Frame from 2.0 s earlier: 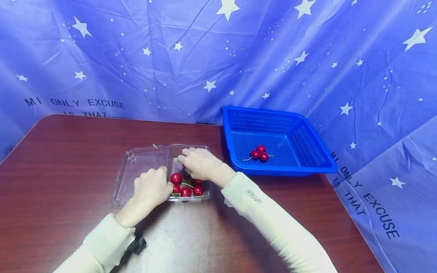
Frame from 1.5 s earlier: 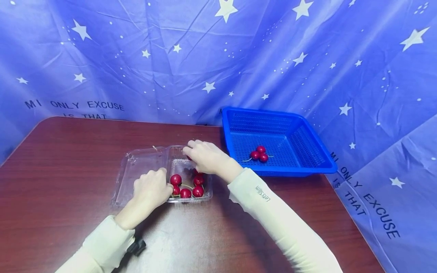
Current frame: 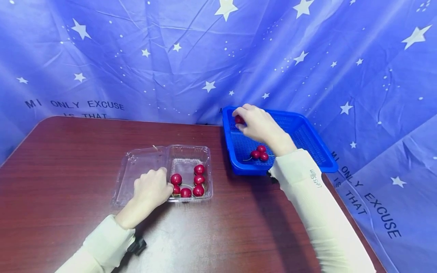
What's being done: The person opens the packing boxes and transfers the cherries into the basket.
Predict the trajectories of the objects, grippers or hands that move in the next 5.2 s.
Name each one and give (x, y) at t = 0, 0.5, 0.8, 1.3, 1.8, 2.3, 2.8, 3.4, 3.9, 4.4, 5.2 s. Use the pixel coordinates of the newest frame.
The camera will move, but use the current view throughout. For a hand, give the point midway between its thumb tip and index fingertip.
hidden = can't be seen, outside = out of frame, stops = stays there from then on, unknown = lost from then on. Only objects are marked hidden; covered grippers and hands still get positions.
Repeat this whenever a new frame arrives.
red cherry: (239, 120) (261, 118) (271, 119) (280, 125) (279, 134) (280, 141) (275, 150) stops
right hand: (241, 122) (263, 120) (272, 120) (282, 125) (282, 136) (283, 143) (278, 147) (282, 145) (280, 137) (277, 129) (254, 119)

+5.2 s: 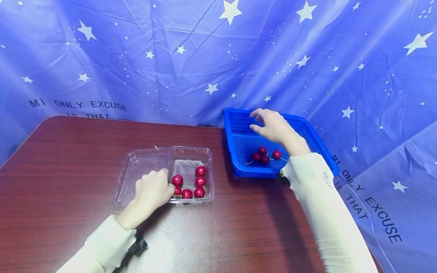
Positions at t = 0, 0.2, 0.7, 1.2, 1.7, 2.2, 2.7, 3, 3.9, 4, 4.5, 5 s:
right hand: (257, 121) (248, 121) (220, 129) (201, 147) (198, 166) (198, 171) (201, 176) (201, 177) (200, 175) (200, 175) (198, 171) (202, 162)

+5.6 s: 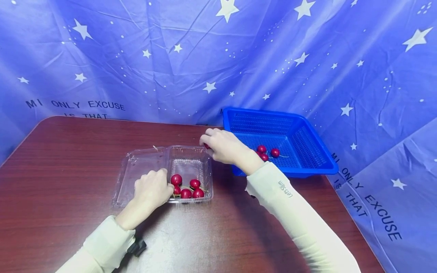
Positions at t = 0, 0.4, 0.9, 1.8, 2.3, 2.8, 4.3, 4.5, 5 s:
red cherry: (207, 145) (215, 138) (233, 126) (266, 122) (277, 126) (278, 134) hidden hidden hidden
right hand: (211, 148) (218, 141) (234, 129) (268, 123) (279, 128) (281, 136) (276, 152) stops

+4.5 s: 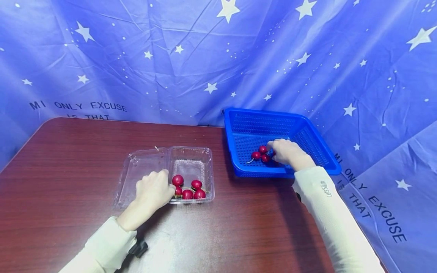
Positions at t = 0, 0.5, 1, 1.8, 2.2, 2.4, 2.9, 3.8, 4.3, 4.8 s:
right hand: (277, 153) (278, 152) (278, 146) (266, 131) (255, 128) (244, 130) (216, 146) (187, 176) (184, 184) (184, 185)

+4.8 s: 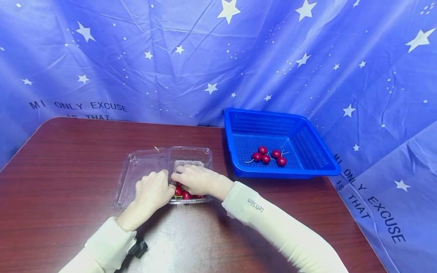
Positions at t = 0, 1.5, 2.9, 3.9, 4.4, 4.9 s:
red cherry: (179, 184) (187, 165) (232, 121) (262, 119) (268, 124) (273, 135)
right hand: (184, 185) (192, 168) (233, 124) (264, 121) (271, 127) (276, 138)

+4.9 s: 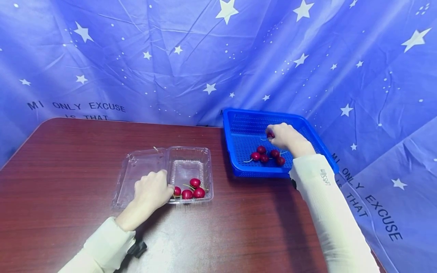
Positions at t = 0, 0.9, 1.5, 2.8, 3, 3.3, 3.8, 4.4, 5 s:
red cherry: (271, 134) (275, 145) (274, 150) (275, 154) stops
right hand: (274, 137) (277, 148) (276, 151) (276, 137) (273, 132) (264, 128) (242, 125) (206, 141) (193, 165)

